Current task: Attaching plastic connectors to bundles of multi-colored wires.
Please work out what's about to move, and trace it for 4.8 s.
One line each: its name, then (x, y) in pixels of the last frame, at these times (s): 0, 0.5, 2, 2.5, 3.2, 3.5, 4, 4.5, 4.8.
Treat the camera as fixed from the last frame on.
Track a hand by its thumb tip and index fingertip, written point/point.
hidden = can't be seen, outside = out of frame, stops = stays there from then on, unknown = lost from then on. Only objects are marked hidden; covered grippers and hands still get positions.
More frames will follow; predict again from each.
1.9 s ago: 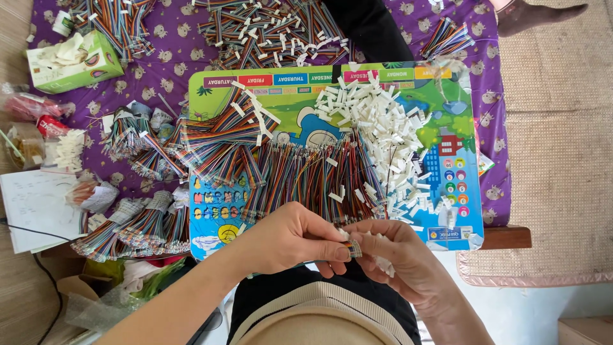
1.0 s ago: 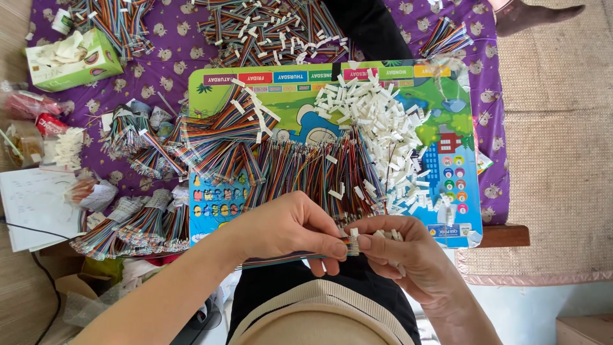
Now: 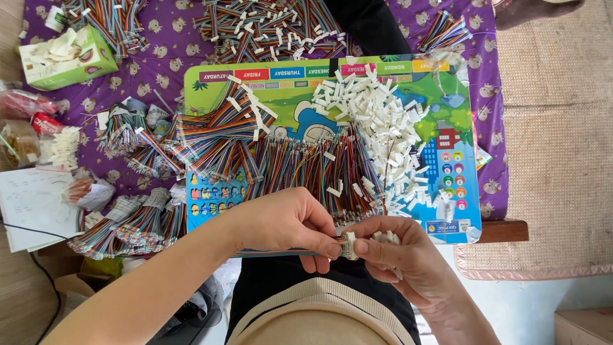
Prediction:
multi-colored wire bundle: (289, 252) (289, 252) (291, 255) (303, 240) (300, 239) (298, 243) (295, 210) (303, 218) (266, 174)
handful of white plastic connectors: (386, 240) (387, 241) (376, 242) (376, 235) (372, 235) (365, 239) (369, 232) (369, 223) (361, 225)
white plastic connector: (351, 243) (351, 243) (341, 246) (344, 236) (338, 237) (332, 237) (333, 210) (338, 209) (307, 163)
left hand: (342, 254)/(332, 262) (343, 255)/(332, 261) (330, 255)/(318, 274) (331, 248)/(318, 261) (321, 243)/(299, 251) (318, 248)/(308, 262) (327, 216)/(322, 231) (327, 215)/(308, 224) (297, 173)/(295, 183)
right hand: (358, 247)/(353, 238) (358, 246)/(353, 240) (339, 246)/(343, 246) (345, 239)/(349, 237) (341, 238)/(342, 232) (333, 240)/(336, 236) (347, 214)/(337, 217) (343, 213)/(340, 218) (339, 207)/(328, 211)

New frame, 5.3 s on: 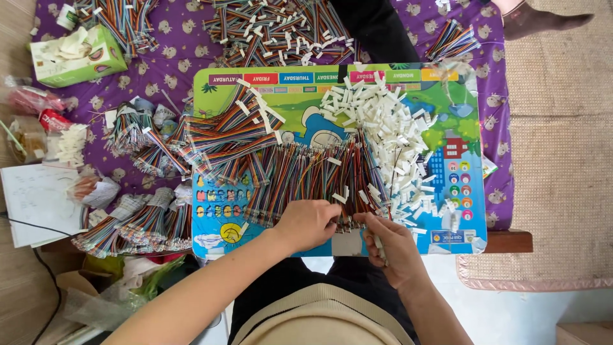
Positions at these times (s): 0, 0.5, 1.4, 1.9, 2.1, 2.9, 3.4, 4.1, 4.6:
multi-colored wire bundle: hidden (334, 220) (358, 179) (335, 193) (331, 201) (326, 254) (318, 260) (317, 259) (309, 259)
handful of white plastic connectors: (379, 246) (384, 279) (386, 246) (384, 254) (387, 251) (403, 238) (398, 243) (387, 259) (383, 256)
left hand: (334, 222)/(334, 219) (317, 178)/(329, 196) (362, 225)/(374, 217) (340, 167)/(350, 176) (335, 154)/(347, 158) (362, 232)/(369, 234) (360, 237)/(362, 246) (357, 240)/(362, 244) (354, 235)/(357, 243)
right hand: (368, 214)/(354, 219) (350, 255)/(338, 267) (357, 232)/(350, 248) (348, 243)/(356, 267) (338, 258)/(340, 282) (372, 205)/(386, 242) (364, 211)/(385, 245) (368, 214)/(376, 249) (371, 213)/(371, 260)

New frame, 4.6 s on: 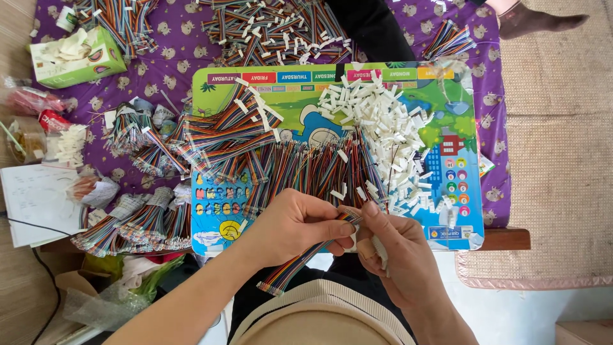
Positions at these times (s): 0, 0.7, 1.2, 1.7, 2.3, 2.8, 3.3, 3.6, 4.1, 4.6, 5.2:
multi-colored wire bundle: (306, 253) (315, 253) (313, 239) (307, 253) (301, 248) (296, 251) (289, 254) (289, 255) (287, 252) stops
handful of white plastic connectors: (379, 249) (385, 246) (377, 245) (374, 251) (384, 237) (386, 238) (387, 245) stops
white plastic connector: hidden hidden hidden (342, 221) (351, 226) (347, 234) (349, 245) (351, 247) stops
left hand: (351, 229)/(354, 237) (354, 225)/(359, 240) (349, 218)/(354, 226) (345, 243)/(348, 253) (344, 243)/(348, 250) (342, 249)/(341, 258) (337, 254)/(327, 267) stops
right hand: (368, 207)/(368, 253) (361, 206)/(368, 241) (382, 196)/(346, 194) (356, 226)/(351, 217) (355, 231)/(343, 221) (352, 244)/(344, 233) (353, 251)/(341, 242) (357, 252)/(345, 240) (353, 253)/(346, 243) stops

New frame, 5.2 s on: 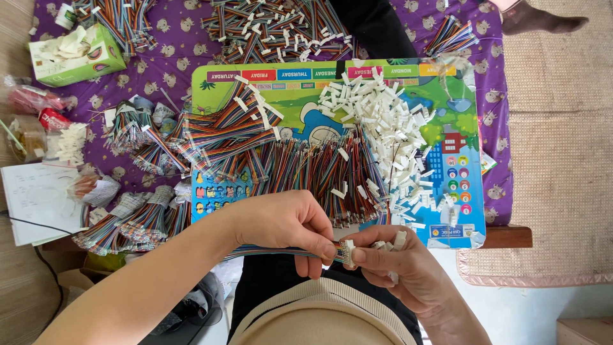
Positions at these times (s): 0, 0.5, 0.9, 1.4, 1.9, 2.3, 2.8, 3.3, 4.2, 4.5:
multi-colored wire bundle: (287, 250) (289, 250) (291, 248) (291, 248) (311, 233) (274, 192) (243, 147) stops
multi-colored wire bundle: hidden hidden hidden hidden hidden hidden hidden (362, 186) (387, 175) (364, 177)
handful of white plastic connectors: (391, 245) (389, 245) (386, 244) (383, 247) (387, 234) (405, 215) (359, 220) (404, 236) hidden hidden
white plastic connector: (350, 249) (348, 245) (346, 241) (343, 244) (348, 226) (318, 182) (280, 136) stops
left hand: (337, 256)/(327, 267) (334, 255)/(323, 262) (340, 253)/(330, 267) (334, 249)/(321, 271) (336, 232)/(314, 246) (307, 195)/(302, 203) (323, 195)/(321, 198) (343, 202)/(364, 206) (372, 218)/(390, 201) (376, 222)/(389, 219)
right hand: (355, 256)/(346, 246) (348, 252)/(345, 243) (348, 246)/(345, 238) (341, 250)/(341, 244) (349, 233)/(349, 228) (371, 210)/(364, 210) (343, 213)/(347, 215) (391, 215)/(384, 229) (397, 239)/(380, 237) (371, 227)/(381, 255)

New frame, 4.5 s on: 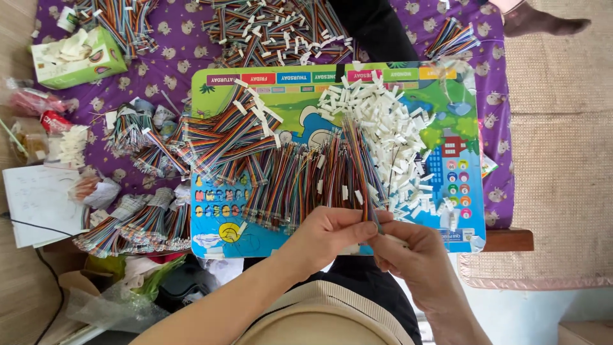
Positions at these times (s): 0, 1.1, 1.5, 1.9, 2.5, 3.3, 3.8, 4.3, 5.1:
multi-colored wire bundle: (364, 182) (333, 256) (332, 255) (327, 255) (312, 253) (305, 257) (298, 254) stops
handful of white plastic connectors: hidden hidden hidden (395, 258) (384, 250) (385, 253) (394, 250) (395, 250) (395, 255)
white plastic connector: hidden hidden hidden hidden hidden (349, 233) (359, 245) (360, 251) (359, 259)
left hand: (376, 228)/(389, 225) (373, 237)/(371, 242) (373, 235)/(375, 241) (372, 236)/(376, 240) (355, 242)/(359, 251) (354, 258)/(361, 262) (347, 255)/(347, 264) (347, 260)/(340, 268) (342, 264)/(340, 274)
right hand: (370, 233)/(380, 262) (379, 209)/(361, 209) (379, 211)/(369, 222) (381, 215)/(366, 222) (371, 222)/(358, 203) (360, 239)/(351, 231) (366, 252)/(357, 240) (366, 256)/(359, 248) (365, 264)/(359, 248)

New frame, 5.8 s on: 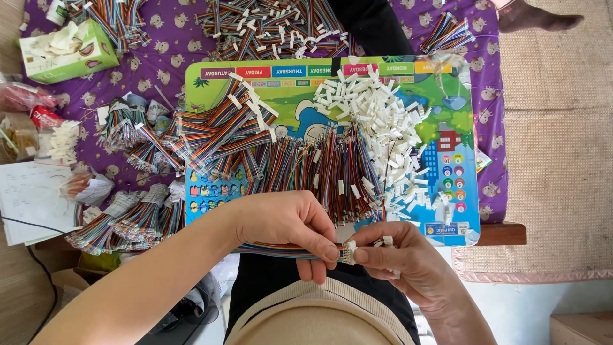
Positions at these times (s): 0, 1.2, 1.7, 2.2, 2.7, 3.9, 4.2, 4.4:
multi-colored wire bundle: (289, 251) (289, 255) (288, 255) (290, 252) (294, 250) (300, 232) stops
handful of white plastic connectors: (388, 246) (383, 245) (384, 247) (384, 243) (379, 247) (367, 232) stops
white plastic connector: (351, 252) (349, 252) (349, 253) (350, 248) (345, 246) (337, 231) stops
left hand: (337, 257)/(333, 268) (337, 262)/(329, 271) (338, 261)/(330, 270) (341, 259)/(330, 268) (332, 248)/(323, 267) (327, 237)/(314, 246) (327, 237)/(315, 248) (331, 234)/(311, 240)
right hand: (359, 257)/(351, 244) (354, 255)/(350, 249) (349, 258)/(352, 253) (354, 252)/(354, 250) (344, 249)/(345, 248) (340, 234)/(343, 232) stops

